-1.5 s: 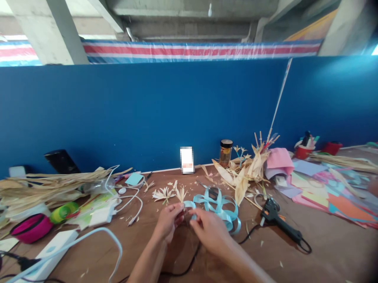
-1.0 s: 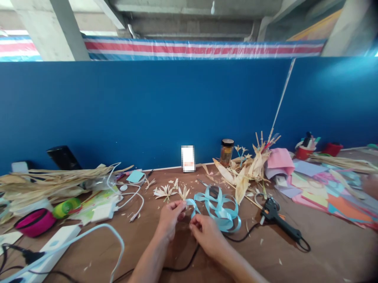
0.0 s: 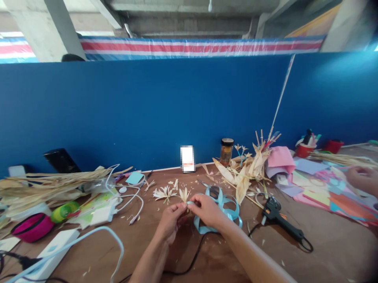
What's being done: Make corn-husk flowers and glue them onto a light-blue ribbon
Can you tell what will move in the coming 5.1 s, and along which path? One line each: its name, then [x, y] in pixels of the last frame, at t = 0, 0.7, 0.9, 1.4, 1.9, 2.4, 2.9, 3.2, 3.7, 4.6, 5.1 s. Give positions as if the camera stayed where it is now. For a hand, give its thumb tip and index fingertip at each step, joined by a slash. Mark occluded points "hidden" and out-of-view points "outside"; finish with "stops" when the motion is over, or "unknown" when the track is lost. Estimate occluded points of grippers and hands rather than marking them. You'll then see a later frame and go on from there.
light-blue ribbon: [222, 211] [223, 211] [223, 211] [224, 210] [223, 210] [224, 210] [224, 210] [225, 211] [210, 214] [213, 211] [212, 210]
right hand: [191, 204]/[190, 204] [192, 206]/[191, 210] [192, 205]/[191, 209] [193, 205]/[192, 208] [193, 202]/[192, 205] [193, 200]/[191, 204] [194, 197]/[192, 199] [198, 195]/[195, 196] [208, 196]/[204, 194] [228, 218]/[225, 221] [228, 222]/[225, 226]

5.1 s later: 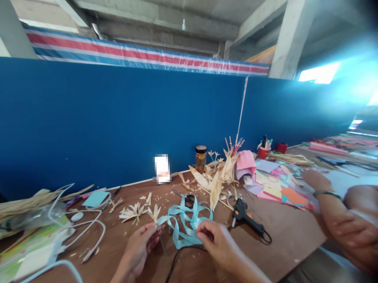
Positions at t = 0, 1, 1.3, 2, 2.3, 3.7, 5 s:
thin wooden stick: [226, 205] [226, 205] [226, 205] [226, 205] [226, 205] hidden [217, 224]
right hand: [201, 234]/[198, 238] [205, 237]/[202, 241] [207, 235]/[205, 238] [254, 221]/[252, 219] [258, 228]/[255, 223] [214, 206]/[214, 200] [220, 216]/[222, 223]

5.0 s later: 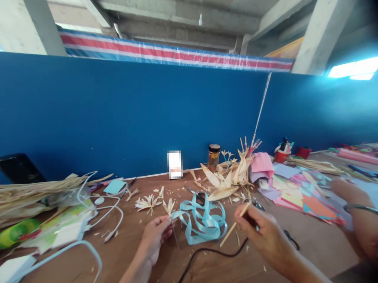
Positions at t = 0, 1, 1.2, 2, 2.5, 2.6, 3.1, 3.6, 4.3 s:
thin wooden stick: [235, 225] [233, 226] [240, 214] [235, 241] stops
right hand: [238, 217]/[240, 224] [233, 221]/[233, 226] [240, 215]/[236, 213] [238, 220]/[228, 212] [204, 193]/[202, 186] [204, 196]/[201, 191] [200, 197]/[202, 195] [202, 196]/[203, 191] [212, 206]/[210, 201]

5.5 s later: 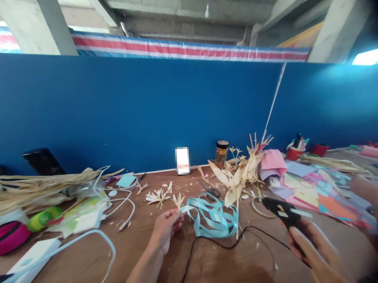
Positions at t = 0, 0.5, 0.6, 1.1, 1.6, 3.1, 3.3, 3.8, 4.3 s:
light-blue ribbon: [213, 218] [210, 216] [210, 216] [200, 214] [215, 213] [215, 211] stops
black hot glue gun: [286, 215] [249, 205] [242, 203] [207, 193] [202, 210] [197, 212] stops

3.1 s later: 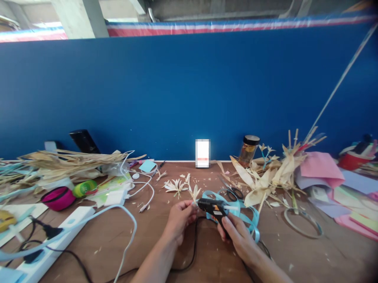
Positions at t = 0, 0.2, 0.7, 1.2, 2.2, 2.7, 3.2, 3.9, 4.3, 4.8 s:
light-blue ribbon: [237, 214] [238, 214] [237, 214] [238, 213] [238, 213] [238, 213] [238, 213] [239, 213] [220, 211] [219, 209]
black hot glue gun: [216, 211] [217, 211] [215, 211] [217, 210] [217, 210] [218, 209] [217, 210] [219, 208] [232, 199] [230, 199]
left hand: [198, 203]/[198, 204] [198, 204]/[197, 203] [198, 204]/[197, 203] [199, 204]/[196, 203] [200, 205]/[199, 202] [199, 203]/[197, 201] [200, 205]/[199, 201] [197, 205]/[194, 195] [202, 208]/[201, 202] [200, 204]/[199, 202]
right hand: [222, 216]/[221, 230] [222, 215]/[219, 225] [221, 216]/[220, 228] [223, 214]/[217, 223] [223, 214]/[218, 225] [223, 214]/[220, 228] [222, 214]/[217, 224] [225, 213]/[219, 222] [222, 210]/[225, 206] [222, 209]/[224, 208]

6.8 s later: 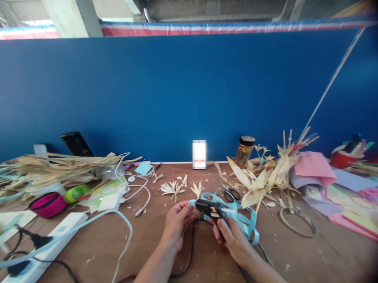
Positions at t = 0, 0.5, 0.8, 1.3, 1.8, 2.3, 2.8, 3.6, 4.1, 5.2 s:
right hand: [218, 219]/[216, 234] [221, 214]/[214, 223] [222, 213]/[215, 222] [222, 212]/[216, 222] [221, 214]/[214, 223] [223, 212]/[216, 222] [223, 212]/[217, 223] [218, 218]/[216, 232] [217, 218]/[213, 229] [203, 220]/[206, 210]

